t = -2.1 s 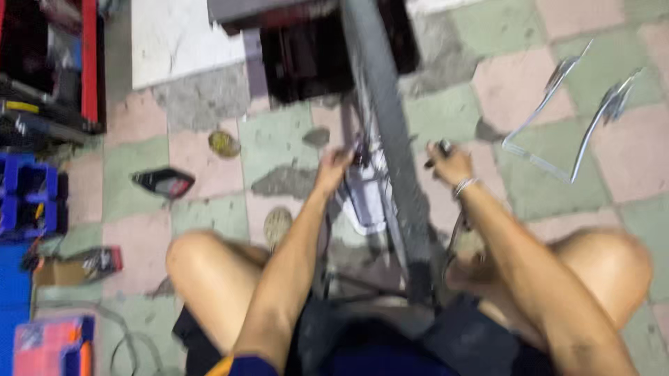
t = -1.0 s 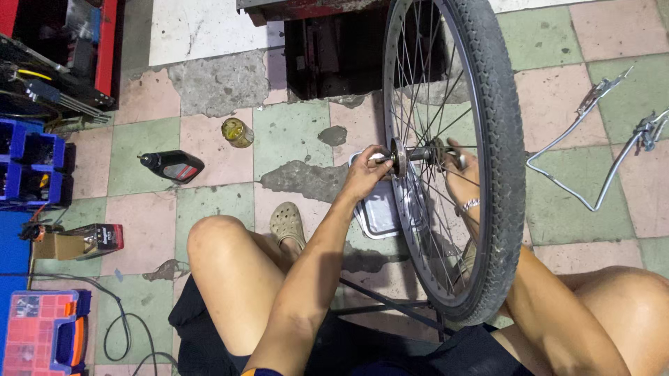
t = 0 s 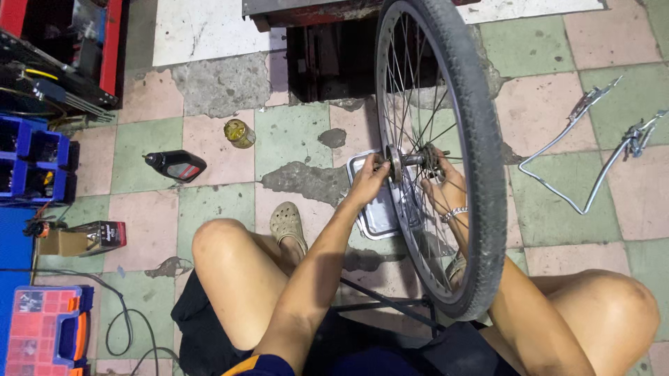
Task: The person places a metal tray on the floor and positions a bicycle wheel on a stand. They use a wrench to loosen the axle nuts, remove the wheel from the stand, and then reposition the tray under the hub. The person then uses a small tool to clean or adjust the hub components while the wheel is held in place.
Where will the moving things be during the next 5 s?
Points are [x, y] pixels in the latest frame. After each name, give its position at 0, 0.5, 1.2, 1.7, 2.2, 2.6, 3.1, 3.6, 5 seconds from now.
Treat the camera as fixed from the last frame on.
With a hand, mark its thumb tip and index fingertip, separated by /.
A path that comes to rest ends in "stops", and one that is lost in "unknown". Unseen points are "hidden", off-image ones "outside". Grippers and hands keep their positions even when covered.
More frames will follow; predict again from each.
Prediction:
spoked bicycle wheel with grey tire: [437, 157] [432, 164] [443, 163] [452, 157] [452, 158] [453, 157] [454, 156] [454, 156] [449, 156]
right hand: [415, 173]/[429, 130] [415, 176]/[434, 134] [417, 169]/[426, 144] [420, 160]/[429, 138] [421, 159]/[431, 136] [421, 162]/[432, 141] [419, 158]/[429, 137] [418, 160]/[430, 138] [414, 159]/[424, 137]

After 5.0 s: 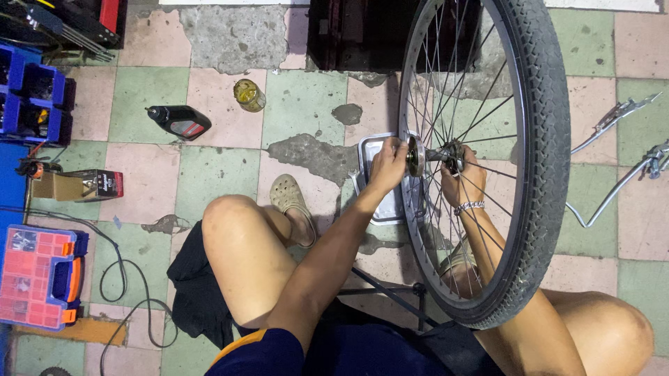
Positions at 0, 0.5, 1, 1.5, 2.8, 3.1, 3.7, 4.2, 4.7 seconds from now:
spoked bicycle wheel with grey tire: [474, 155] [475, 152] [475, 152] [475, 151] [500, 148] [500, 149] [487, 152] [473, 153] [464, 155]
left hand: [407, 141]/[403, 138] [408, 144]/[404, 138] [405, 142]/[401, 139] [405, 144]/[401, 139] [429, 143]/[424, 139] [433, 148]/[424, 136] [413, 146]/[408, 140] [410, 138]/[406, 147] [405, 139]/[399, 135]
right hand: [437, 153]/[452, 132] [438, 152]/[452, 130] [437, 152]/[454, 129] [437, 153]/[454, 130] [453, 149]/[468, 132] [449, 150]/[465, 132] [439, 150]/[455, 127] [437, 150]/[450, 129] [433, 150]/[446, 128]

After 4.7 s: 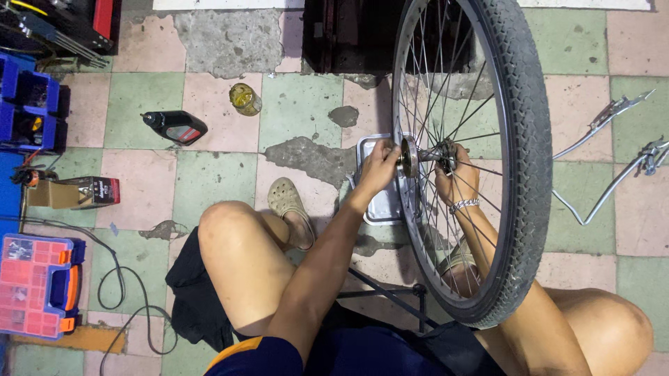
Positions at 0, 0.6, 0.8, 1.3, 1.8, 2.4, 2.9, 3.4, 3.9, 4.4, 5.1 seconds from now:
left hand: [402, 141]/[396, 137] [397, 147]/[391, 138] [397, 144]/[388, 135] [396, 147]/[388, 137] [395, 141]/[387, 132] [395, 146]/[386, 137] [395, 141]/[379, 129] [396, 147]/[387, 139] [395, 142]/[383, 134] [396, 146]/[388, 141] [396, 145]/[387, 139]

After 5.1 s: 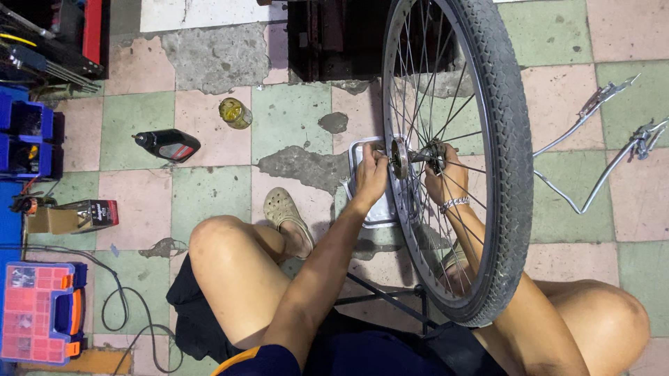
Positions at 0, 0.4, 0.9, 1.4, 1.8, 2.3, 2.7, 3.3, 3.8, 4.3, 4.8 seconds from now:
left hand: [385, 147]/[376, 142] [386, 148]/[376, 143] [383, 146]/[374, 140] [385, 145]/[377, 140] [387, 148]/[381, 142] [386, 145]/[370, 133] [388, 150]/[380, 142] [386, 143]/[373, 133] [389, 145]/[383, 142] [394, 148]/[391, 153] [397, 150]/[391, 159]

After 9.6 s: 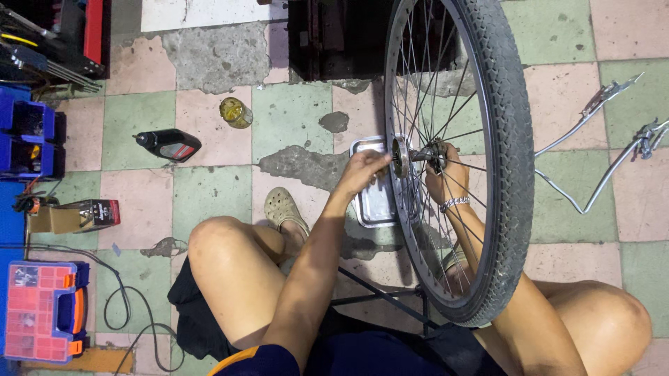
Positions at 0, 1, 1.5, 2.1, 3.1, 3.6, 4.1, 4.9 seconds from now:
spoked bicycle wheel with grey tire: [452, 156] [450, 156] [448, 156] [445, 165] stops
left hand: [392, 150]/[388, 160] [392, 150]/[389, 157] [385, 147]/[383, 160] [391, 169]/[386, 159] [394, 160]/[391, 155] [391, 155]/[388, 165] [392, 158]/[391, 161] [393, 161]/[389, 155]

